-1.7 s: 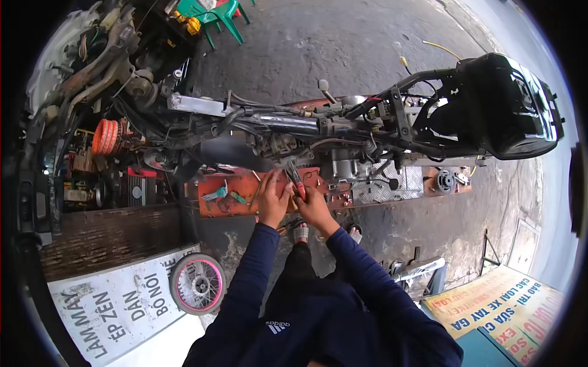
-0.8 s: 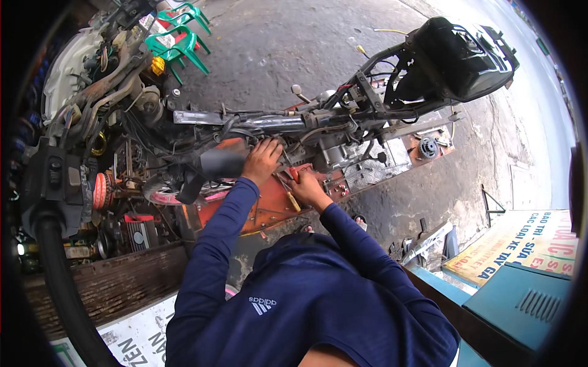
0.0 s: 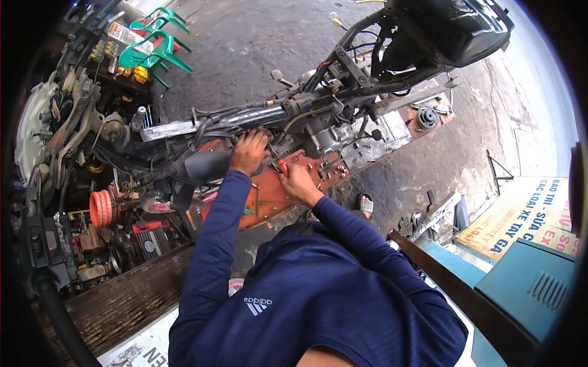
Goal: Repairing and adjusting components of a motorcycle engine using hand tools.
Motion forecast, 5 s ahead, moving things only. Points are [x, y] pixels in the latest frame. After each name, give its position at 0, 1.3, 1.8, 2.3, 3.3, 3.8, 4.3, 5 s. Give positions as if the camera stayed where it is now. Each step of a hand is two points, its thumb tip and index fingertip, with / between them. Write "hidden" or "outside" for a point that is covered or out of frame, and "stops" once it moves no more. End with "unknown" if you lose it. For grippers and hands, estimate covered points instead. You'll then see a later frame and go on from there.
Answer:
red-handled combination pliers: [280, 164] [278, 164] [278, 163] [280, 164] [281, 163] [306, 196] [283, 209] [265, 194]
left hand: [268, 153]/[266, 135] [256, 148]/[267, 130] [260, 155]/[265, 124] [268, 155]/[266, 139] [270, 150]/[267, 138] [271, 199]/[267, 190] [291, 212]/[291, 216] [288, 199]/[283, 189]
right hand: [280, 173]/[288, 173] [277, 175]/[285, 172] [277, 176]/[284, 171] [279, 175]/[286, 173] [279, 174]/[287, 173] [306, 210]/[312, 212] [290, 223]/[297, 220] [302, 183]/[307, 179]

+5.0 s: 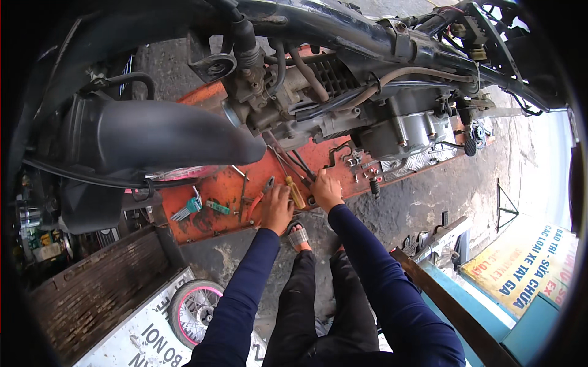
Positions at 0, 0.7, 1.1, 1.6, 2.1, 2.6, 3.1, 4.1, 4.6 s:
red-handled combination pliers: [261, 195] [261, 195] [274, 192] [317, 190] [307, 157] [289, 157] [294, 149] [311, 154] [314, 152]
black long-nose circlip pliers: [303, 168] [307, 218] [326, 161] [334, 164] stops
left hand: [291, 202]/[287, 186] [306, 207]/[305, 202] [276, 202]/[266, 189] [347, 201]/[322, 179] [345, 175]/[330, 143] [342, 193]/[328, 162] [339, 188]/[332, 166] [335, 184]/[323, 154] [327, 179]/[315, 146]
right hand: [314, 181]/[321, 175] [301, 237]/[308, 215] [327, 178]/[336, 165] [308, 247]/[311, 229] [321, 230]/[315, 178] [322, 256]/[314, 202] [316, 250]/[311, 200] [312, 226]/[309, 180] [297, 223]/[302, 181]

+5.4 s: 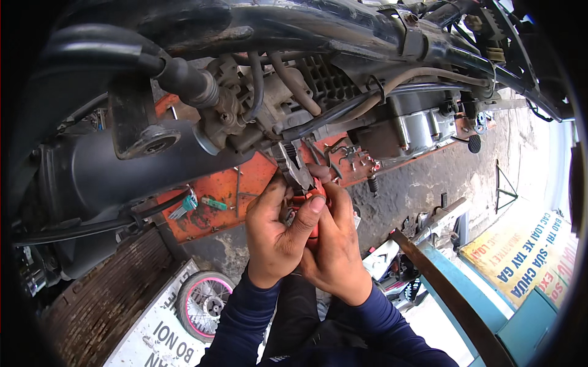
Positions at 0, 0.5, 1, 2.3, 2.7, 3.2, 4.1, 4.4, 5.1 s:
red-handled combination pliers: [305, 191] [299, 197] [296, 199] [336, 191] [330, 192] [325, 194] [311, 198] [304, 206] [319, 216]
black rubber fuel hose: [320, 122] [317, 121] [318, 121] [321, 125] [326, 124] [322, 121] [332, 115] [326, 119] [349, 118]
left hand: [321, 198]/[313, 170] [324, 204]/[309, 178] [321, 198]/[305, 180] [359, 196]/[317, 153] [351, 196]/[310, 153] [350, 199]/[317, 153] [293, 147]/[281, 124] [304, 149]/[276, 128] [335, 166]/[273, 130]
right hand: [306, 234]/[306, 195] [303, 252]/[297, 207] [292, 251]/[287, 208] [344, 240]/[327, 194] [334, 241]/[320, 197] [333, 234]/[316, 194] [320, 235]/[319, 198] [313, 241]/[309, 201] [335, 253]/[332, 209]

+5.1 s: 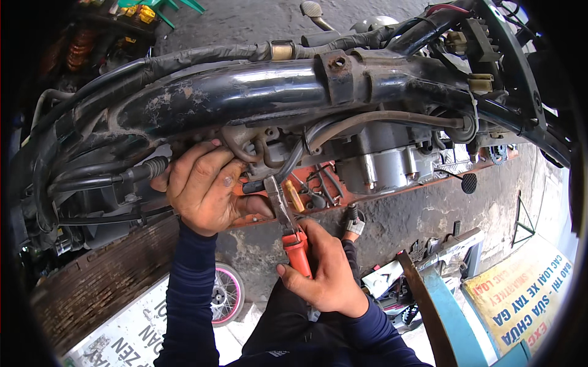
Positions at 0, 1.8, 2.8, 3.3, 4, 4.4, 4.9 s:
red-handled combination pliers: [291, 235] [351, 259] [288, 184] stops
black rubber fuel hose: [288, 166] [267, 165] stops
left hand: [282, 201]/[241, 166] [272, 265]/[265, 263] [282, 213]/[287, 207] [276, 142]/[292, 140] [274, 144]/[291, 134] [268, 155]/[289, 139] [258, 178]/[271, 162]
right hand: [281, 269]/[289, 234] [352, 270]/[345, 264] [294, 195]/[295, 183] [306, 157]/[304, 141] [288, 158]/[295, 144] [283, 159]/[294, 150] [277, 184]/[282, 172]

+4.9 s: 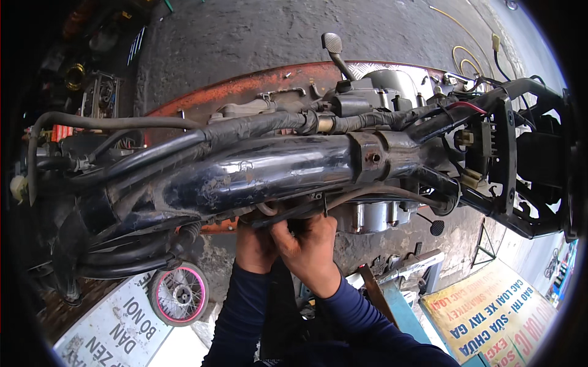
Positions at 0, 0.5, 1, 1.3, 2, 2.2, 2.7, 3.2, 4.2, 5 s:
black long-nose circlip pliers: [302, 198] [302, 198] [302, 198] [302, 198] [302, 198] [306, 196] [269, 259] [270, 237] [276, 212] [274, 208]
left hand: [257, 208]/[269, 191] [258, 222]/[258, 210] [264, 234]/[253, 216] [236, 222]/[251, 210] [273, 240]/[284, 246] [265, 236]/[270, 240] [269, 245]/[278, 227] [273, 219]/[285, 199] [277, 209]/[285, 204] [269, 208]/[277, 202]
right hand: [277, 217]/[282, 207] [265, 231]/[267, 210] [259, 234]/[268, 218] [262, 229]/[279, 197] [304, 201]/[315, 188] [305, 205]/[311, 205] [263, 279]/[263, 253] [259, 242]/[261, 228] [268, 219]/[281, 209] [260, 220]/[273, 213]

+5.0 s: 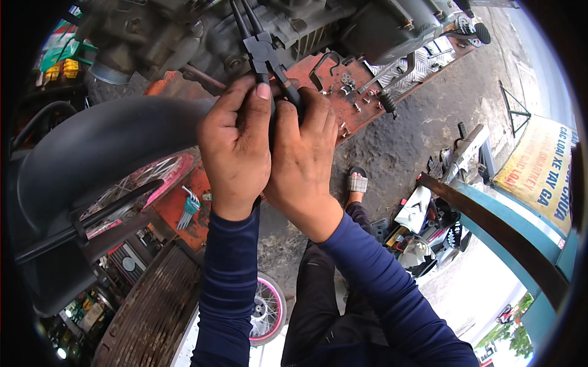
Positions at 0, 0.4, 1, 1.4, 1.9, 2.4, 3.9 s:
black long-nose circlip pliers: [266, 66] [264, 66] [270, 69] [264, 70] [267, 69] [265, 69] [318, 112]
left hand: [264, 84]/[272, 77] [265, 88]/[261, 79] [269, 92]/[262, 81] [261, 92]/[253, 81] [208, 104]/[191, 88] [122, 58]/[137, 29] [299, 183]/[294, 171]
right hand: [269, 130]/[280, 107] [268, 122]/[277, 104] [270, 137]/[282, 114] [260, 136]/[271, 121] [272, 135]/[279, 121] [271, 144]/[278, 117] [301, 156]/[307, 137]

